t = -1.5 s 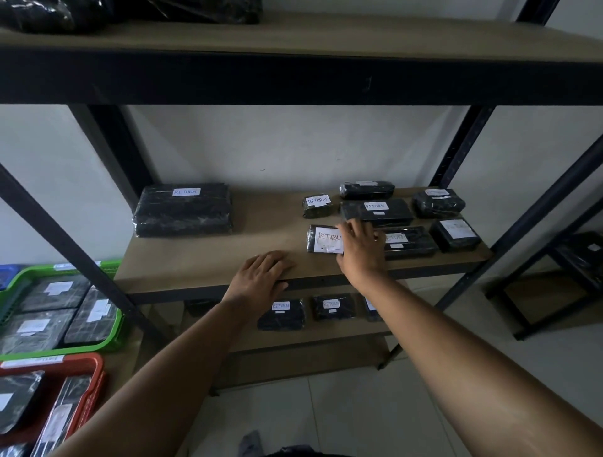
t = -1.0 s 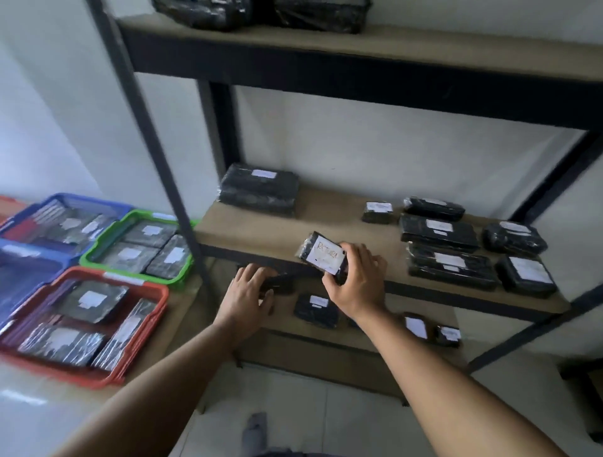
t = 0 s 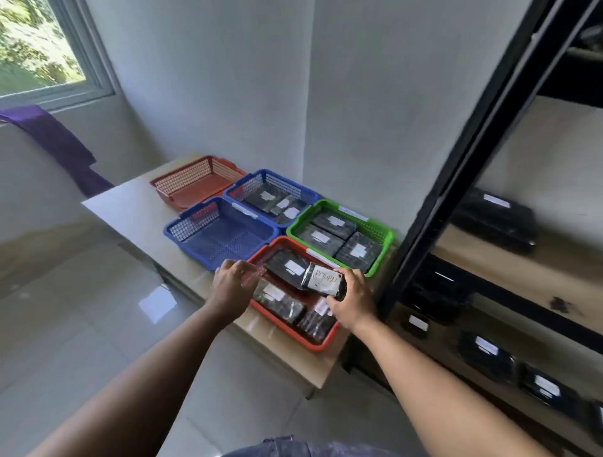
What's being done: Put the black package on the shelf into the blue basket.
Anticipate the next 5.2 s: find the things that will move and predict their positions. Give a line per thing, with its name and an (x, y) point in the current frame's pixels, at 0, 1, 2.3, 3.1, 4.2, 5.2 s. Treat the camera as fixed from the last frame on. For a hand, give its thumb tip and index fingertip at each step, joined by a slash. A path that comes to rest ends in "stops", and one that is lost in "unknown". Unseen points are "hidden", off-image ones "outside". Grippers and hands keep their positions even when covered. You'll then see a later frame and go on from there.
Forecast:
small black package with large label: (324, 281) (253, 204) (245, 199) stops
left hand: (258, 277)/(256, 272) (204, 215)/(204, 211) (228, 185)/(228, 186) (228, 187)/(228, 186) (251, 234)/(255, 232) (271, 319)/(267, 324)
right hand: (326, 299)/(334, 275) (254, 216)/(264, 206) (245, 208)/(253, 200) (249, 206)/(254, 201) (294, 223)/(305, 213) (334, 324)/(351, 310)

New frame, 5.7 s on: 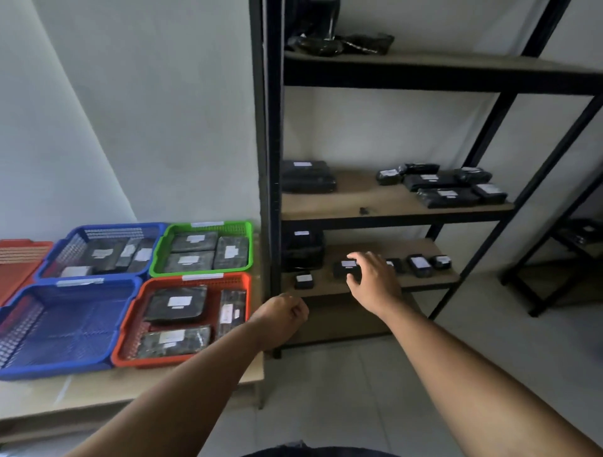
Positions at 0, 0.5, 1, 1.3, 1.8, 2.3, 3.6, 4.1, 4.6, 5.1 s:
tiny black package: (389, 176) (389, 176) (389, 176) (389, 176) (386, 177) (387, 175) (384, 198) (331, 223) (224, 267) (143, 309)
left hand: (302, 312)/(301, 316) (365, 274)/(369, 268) (378, 219)/(379, 205) (386, 217)/(382, 202) (388, 214)/(383, 200) (388, 216)/(383, 201) (359, 247)/(354, 240) (317, 290)/(307, 273) (209, 366)/(204, 349) (129, 380)/(126, 372)
right hand: (348, 275)/(350, 256) (409, 237)/(412, 222) (408, 194)/(410, 182) (399, 182)/(398, 167) (392, 184)/(388, 168) (393, 186)/(395, 170) (387, 210)/(391, 190) (339, 235)/(337, 213) (233, 282)/(229, 256) (158, 320)/(143, 297)

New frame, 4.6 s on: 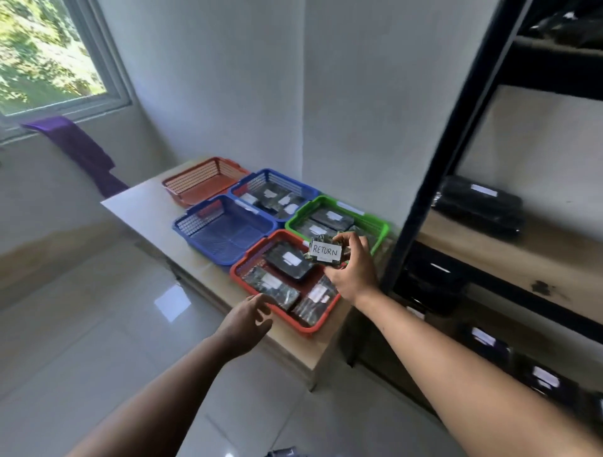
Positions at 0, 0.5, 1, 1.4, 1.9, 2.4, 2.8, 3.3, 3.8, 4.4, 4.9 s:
tiny black package: (326, 252) (256, 246) (237, 203) (234, 188) (246, 188) (253, 196) (260, 200) (266, 215) (268, 219) (266, 211) (266, 210)
left hand: (271, 322)/(276, 306) (226, 289)/(227, 283) (210, 221)/(213, 222) (212, 188)/(219, 199) (238, 175)/(240, 188) (248, 183)/(248, 191) (260, 186)/(262, 191) (265, 202)/(263, 207) (265, 208)/(261, 209) (262, 198)/(259, 202) (254, 208)/(258, 209)
right hand: (326, 269)/(335, 244) (261, 261)/(260, 238) (242, 214)/(242, 195) (236, 198)/(240, 181) (241, 196)/(249, 180) (247, 202)/(256, 186) (277, 210)/(294, 198) (281, 219)/(297, 210) (281, 219)/(297, 211) (280, 219)/(296, 213) (273, 213)/(289, 209)

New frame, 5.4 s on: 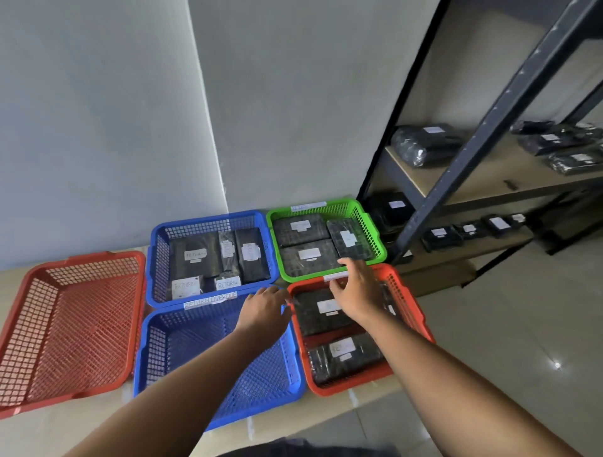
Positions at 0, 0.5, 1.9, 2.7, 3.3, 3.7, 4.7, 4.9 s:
long glossy black package: (577, 161) (577, 161) (582, 160) (574, 161) (581, 161) (581, 160) (502, 278) (473, 295)
left hand: (289, 303)/(291, 299) (437, 306)/(436, 299) (570, 184)/(560, 173) (574, 180)/(553, 167) (570, 181)/(553, 167) (565, 189)/(556, 181) (506, 362)/(502, 355) (478, 371)/(470, 364)
right hand: (330, 280)/(338, 263) (468, 284)/(473, 268) (596, 170)/(600, 154) (591, 176)/(588, 148) (592, 175)/(596, 146) (590, 174)/(599, 146) (522, 295)/(506, 258) (495, 310)/(473, 271)

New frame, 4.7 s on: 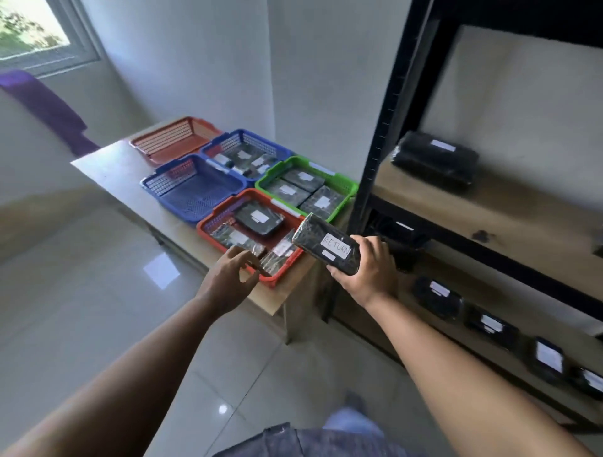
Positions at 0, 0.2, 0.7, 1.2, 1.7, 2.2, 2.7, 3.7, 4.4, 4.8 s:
long glossy black package: (327, 244) (294, 233) (252, 189) (225, 174) (200, 169) (196, 174) (199, 176) (203, 180) stops
left hand: (259, 275)/(259, 268) (242, 266)/(243, 257) (210, 210)/(209, 204) (189, 182)/(188, 177) (175, 162)/(176, 151) (179, 159)/(184, 148) (180, 160)/(183, 147) (187, 162)/(191, 153) (264, 247)/(278, 243) (307, 258)/(321, 257)
right hand: (329, 269)/(353, 241) (296, 255)/(318, 227) (256, 205)/(271, 185) (225, 184)/(246, 169) (194, 178)/(218, 170) (193, 183)/(212, 175) (199, 186)/(212, 182) (211, 173)/(222, 168) (292, 249)/(328, 236) (354, 286)/(400, 286)

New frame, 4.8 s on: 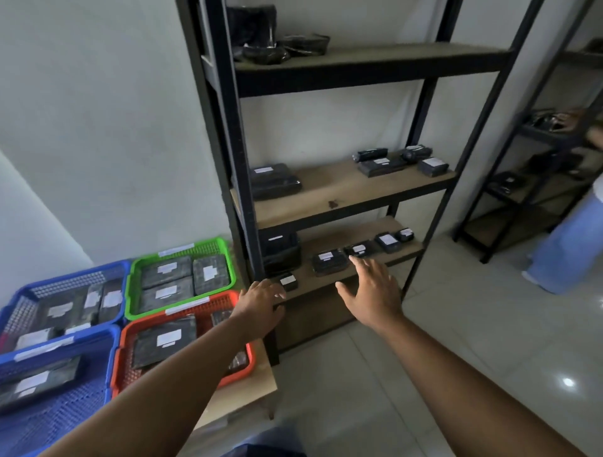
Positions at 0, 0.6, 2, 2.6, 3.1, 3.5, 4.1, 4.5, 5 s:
flat rectangular black package: (381, 166) (381, 166) (378, 166) (381, 168) (373, 168) (342, 198) (253, 282) (189, 322) (100, 352)
left hand: (282, 305)/(288, 295) (337, 231)/(341, 223) (381, 188)/(374, 183) (382, 189)/(374, 182) (365, 200)/(357, 199) (341, 238)/(324, 232) (250, 357)/(225, 350) (197, 402)/(172, 398) (94, 443)/(70, 443)
right hand: (338, 282)/(353, 257) (371, 208)/(380, 192) (389, 169)/(384, 151) (395, 175)/(391, 153) (388, 174)/(385, 158) (361, 202)/(351, 183) (275, 290)/(266, 263) (210, 327)/(204, 298) (117, 357)/(120, 328)

